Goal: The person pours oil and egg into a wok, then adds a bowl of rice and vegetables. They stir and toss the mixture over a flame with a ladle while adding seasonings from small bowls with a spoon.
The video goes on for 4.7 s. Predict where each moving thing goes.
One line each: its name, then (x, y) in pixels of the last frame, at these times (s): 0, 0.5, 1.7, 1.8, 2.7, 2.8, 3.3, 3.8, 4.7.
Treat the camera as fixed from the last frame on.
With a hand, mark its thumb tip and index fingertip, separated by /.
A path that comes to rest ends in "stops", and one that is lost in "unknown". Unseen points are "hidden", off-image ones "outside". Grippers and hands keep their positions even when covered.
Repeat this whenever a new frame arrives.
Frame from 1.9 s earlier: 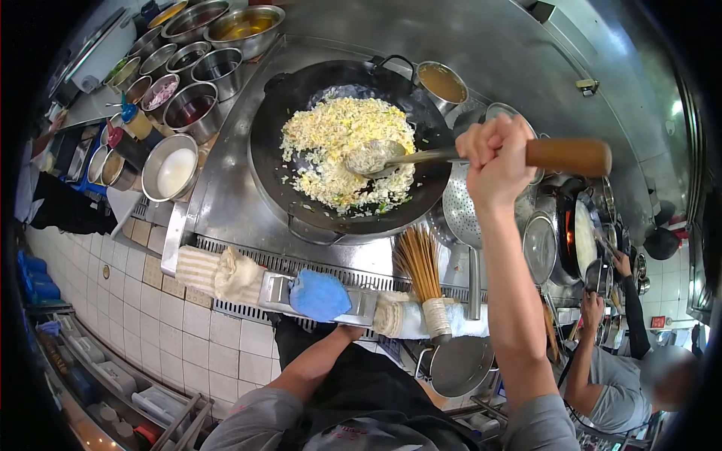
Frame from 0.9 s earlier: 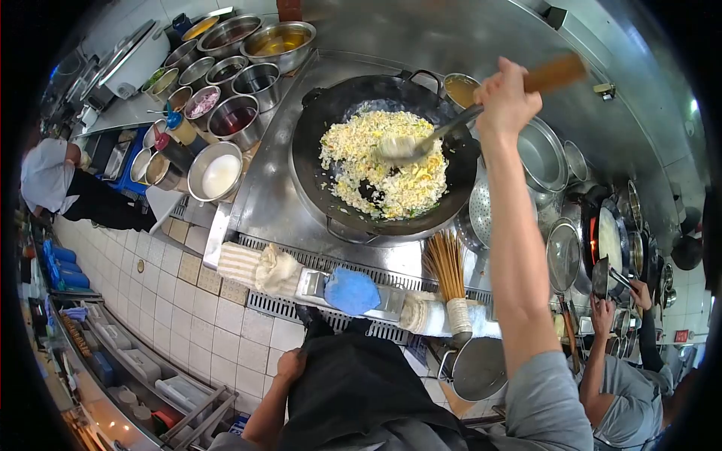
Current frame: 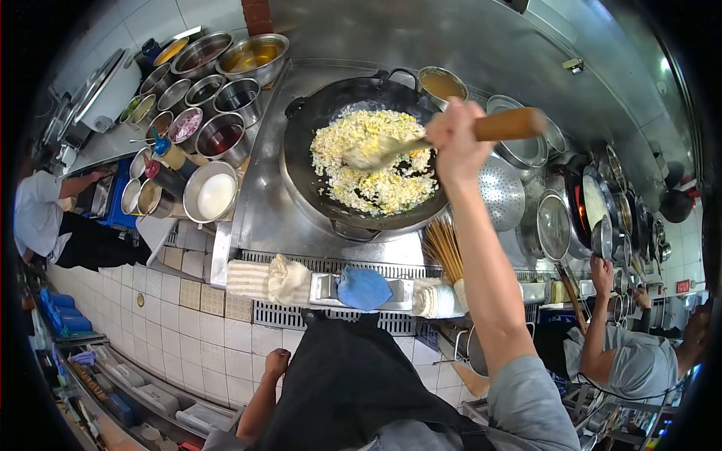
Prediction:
metal ladle with wooden handle: (429, 141) (423, 180) (405, 103) (407, 120) (407, 109) (413, 110) (415, 132) (469, 176) (480, 131)
black wok of fried rice: (370, 153) (370, 153) (370, 153) (370, 153) (370, 153) (370, 153) (370, 153) (363, 197) (368, 199)
left hand: (289, 353)/(289, 354) (288, 368)/(287, 367) (285, 381)/(285, 378) (283, 379)/(283, 376) (279, 317)/(283, 309) (278, 321)/(282, 313) (329, 273)/(334, 258) (372, 280)/(347, 287) (388, 298)/(367, 304)
right hand: (449, 104)/(459, 134) (457, 140)/(461, 168) (441, 63)/(436, 77) (430, 67)/(430, 82) (436, 49)/(428, 62) (437, 50)/(432, 69) (447, 85)/(452, 110) (527, 120)/(525, 139) (531, 69)/(524, 90)

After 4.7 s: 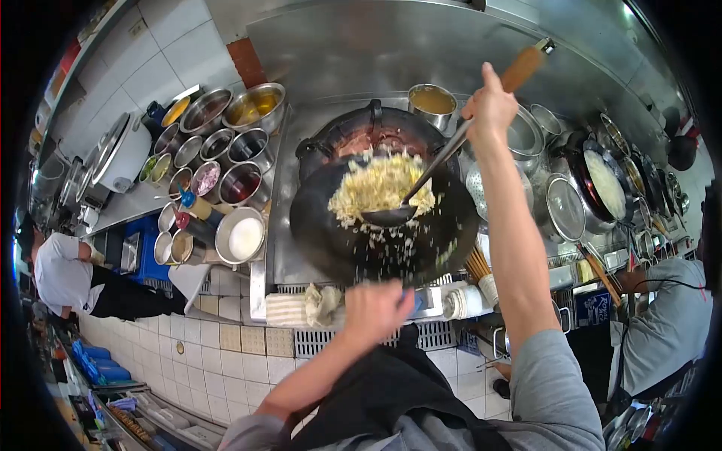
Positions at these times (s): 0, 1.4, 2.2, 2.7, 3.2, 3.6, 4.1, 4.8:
metal ladle with wooden handle: (460, 135) (415, 140) (373, 118) (407, 139) (415, 138) (406, 159) (432, 178) (463, 145)
black wok of fried rice: (384, 219) (371, 176) (365, 179) (363, 181) (365, 180) (362, 179) (369, 180) (381, 236)
left hand: (412, 298)/(394, 306) (390, 255)/(386, 257) (389, 256)/(384, 255) (389, 256)/(384, 255) (389, 256)/(383, 255) (389, 257)/(384, 254) (391, 254)/(383, 257) (413, 321)/(398, 328)
right hand: (488, 68)/(488, 88) (427, 97)/(434, 117) (373, 74)/(382, 90) (415, 81)/(420, 98) (400, 75)/(412, 88) (420, 103)/(429, 125) (460, 125)/(466, 150) (506, 78)/(506, 95)

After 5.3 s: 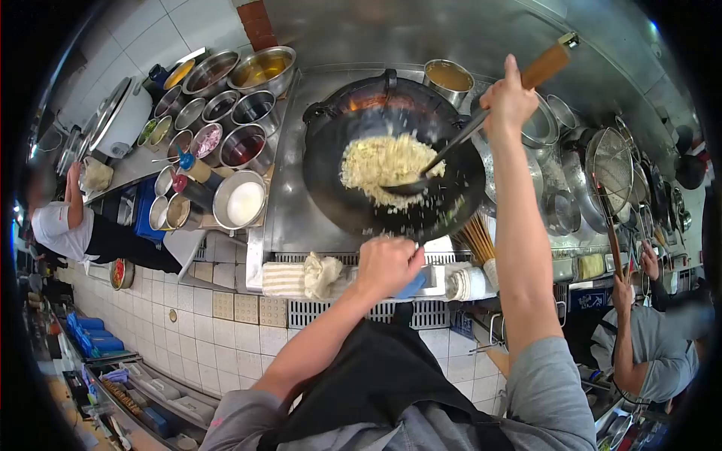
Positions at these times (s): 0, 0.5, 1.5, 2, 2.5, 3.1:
metal ladle with wooden handle: (472, 127) (455, 208) (460, 237) (449, 178) (463, 271) (470, 263)
black wok of fried rice: (394, 175) (376, 147) (376, 151) (382, 148) (382, 199) (391, 194)
left hand: (421, 261)/(406, 267) (403, 230)/(390, 237) (397, 227)/(386, 233) (399, 227)/(387, 232) (417, 276)/(400, 284) (419, 271)/(402, 279)
right hand: (521, 60)/(517, 79) (519, 247)/(503, 240) (500, 295)/(499, 261) (473, 226)/(474, 198) (512, 332)/(507, 290) (515, 321)/(507, 281)

